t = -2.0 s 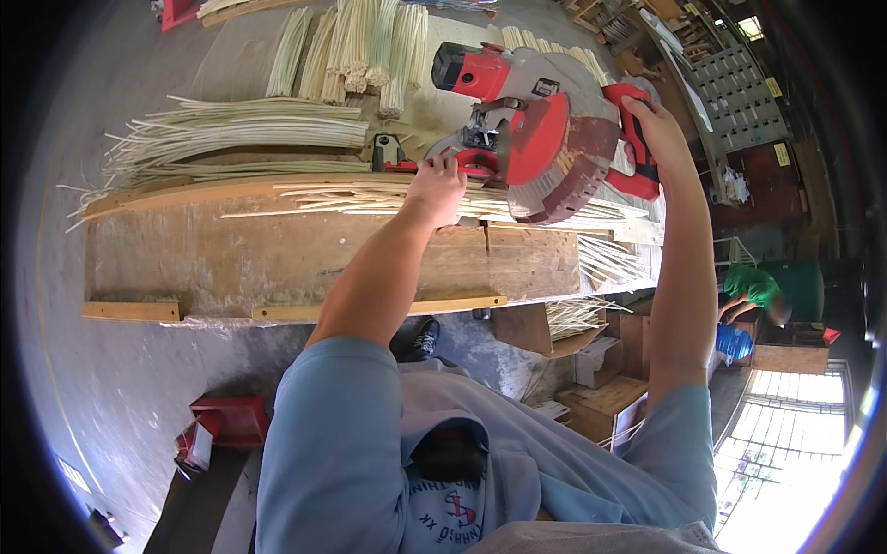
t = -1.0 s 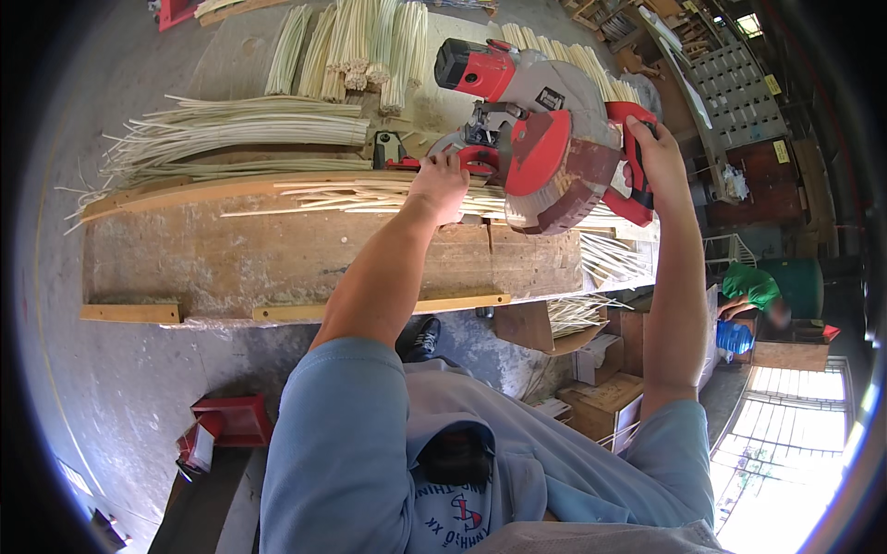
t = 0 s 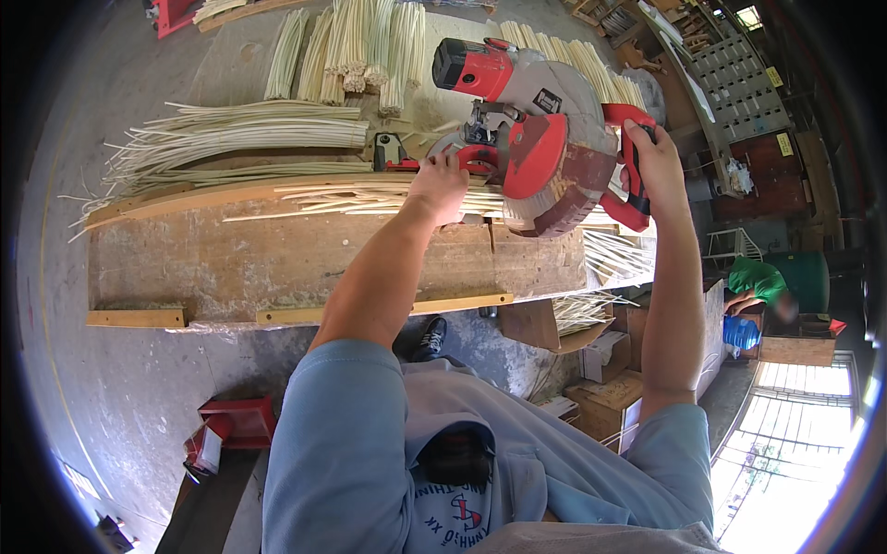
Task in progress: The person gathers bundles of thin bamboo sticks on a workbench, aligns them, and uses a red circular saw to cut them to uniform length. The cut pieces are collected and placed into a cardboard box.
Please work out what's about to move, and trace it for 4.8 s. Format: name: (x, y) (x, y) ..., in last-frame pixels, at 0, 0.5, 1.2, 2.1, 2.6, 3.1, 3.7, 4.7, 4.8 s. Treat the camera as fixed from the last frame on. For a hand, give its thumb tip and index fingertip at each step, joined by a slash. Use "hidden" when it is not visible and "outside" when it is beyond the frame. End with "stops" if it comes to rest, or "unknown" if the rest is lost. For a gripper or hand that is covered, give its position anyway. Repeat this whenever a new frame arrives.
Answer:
right hand: (627, 120)/(628, 132) (627, 122)/(630, 134) (628, 123)/(629, 134) (629, 129)/(630, 140) (629, 128)/(631, 141) (630, 130)/(631, 142) (630, 131)/(632, 144) stops

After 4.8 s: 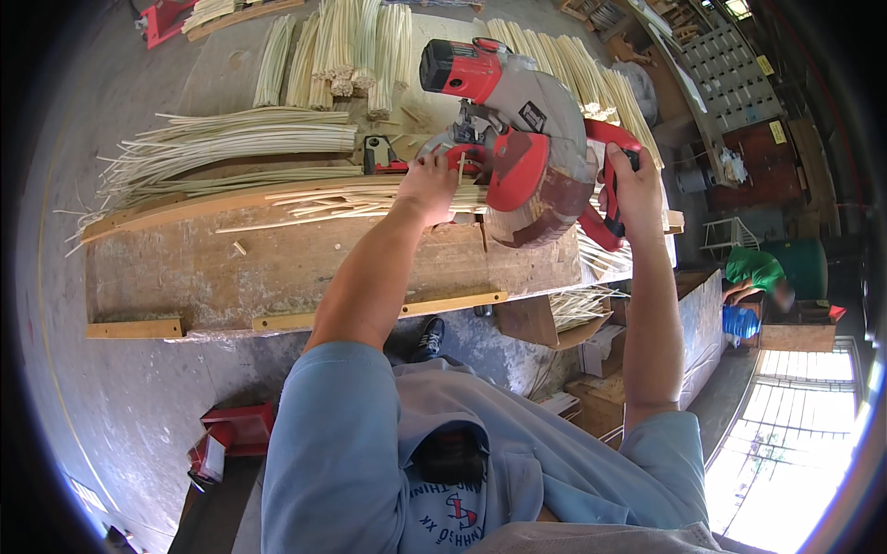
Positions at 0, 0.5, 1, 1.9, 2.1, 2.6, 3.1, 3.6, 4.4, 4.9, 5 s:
right hand: (609, 144)/(615, 159) (609, 146)/(614, 161) (609, 147)/(614, 162) (610, 151)/(614, 164) (611, 151)/(615, 166) (609, 156)/(614, 170) (607, 161)/(610, 174) (605, 165)/(608, 179) (604, 171)/(607, 184) stops

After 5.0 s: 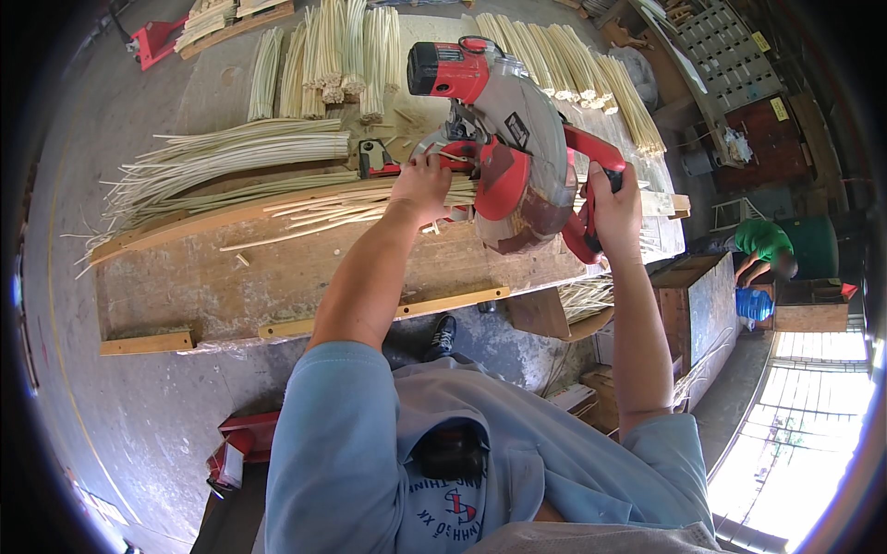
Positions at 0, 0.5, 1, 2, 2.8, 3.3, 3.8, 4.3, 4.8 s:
red circular miter saw: (521, 159) (520, 162) (524, 140) (533, 108) stops
bundle of uneven bamboo sticks: (366, 208) (365, 207) (363, 205) (358, 210) (374, 216) (374, 220) (377, 234) (366, 252) (262, 301)
bundle of straight bamboo sticks: hidden hidden hidden (563, 198) (558, 221) (588, 277) (552, 279) (551, 295) (386, 201)
left hand: (445, 211)/(437, 177) (445, 212)/(437, 177) (443, 211)/(435, 177) (438, 213)/(430, 182) (435, 216)/(440, 174) (434, 220)/(438, 197) (434, 215)/(431, 198) (424, 218)/(421, 203) (324, 259)/(305, 233)
right hand: (592, 164)/(598, 176) (589, 171)/(596, 181) (597, 124)/(604, 137) (624, 139)/(626, 143) (590, 235)/(596, 214) (600, 283)/(617, 266) (579, 314)/(587, 293) (558, 341)/(570, 318) (385, 264)/(400, 220)

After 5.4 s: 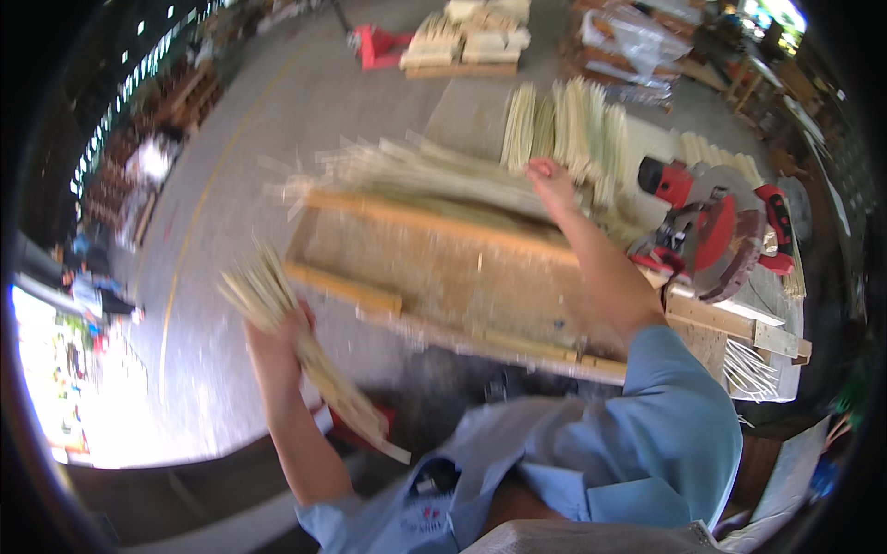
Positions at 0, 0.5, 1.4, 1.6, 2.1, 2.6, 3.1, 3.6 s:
bundle of uneven bamboo sticks: (298, 343) (383, 229) (739, 433) (713, 446) (701, 443) (713, 424) (691, 413) (691, 417)
single long bamboo stick: hidden (455, 317) (668, 552) outside (759, 532) (784, 450) (788, 453) (773, 443)
left hand: (294, 307)/(286, 293) (319, 143)/(331, 140) (761, 411)/(758, 413) (738, 419)/(736, 418) (712, 415)/(710, 419) (704, 398)/(706, 401) (689, 377)/(694, 376) (685, 373)/(689, 375)
right hand: (522, 166)/(531, 161) (533, 350)/(508, 350) outside outside (716, 533)/(706, 532) (748, 480)/(738, 483) (753, 490)/(745, 495) (750, 488)/(744, 491)

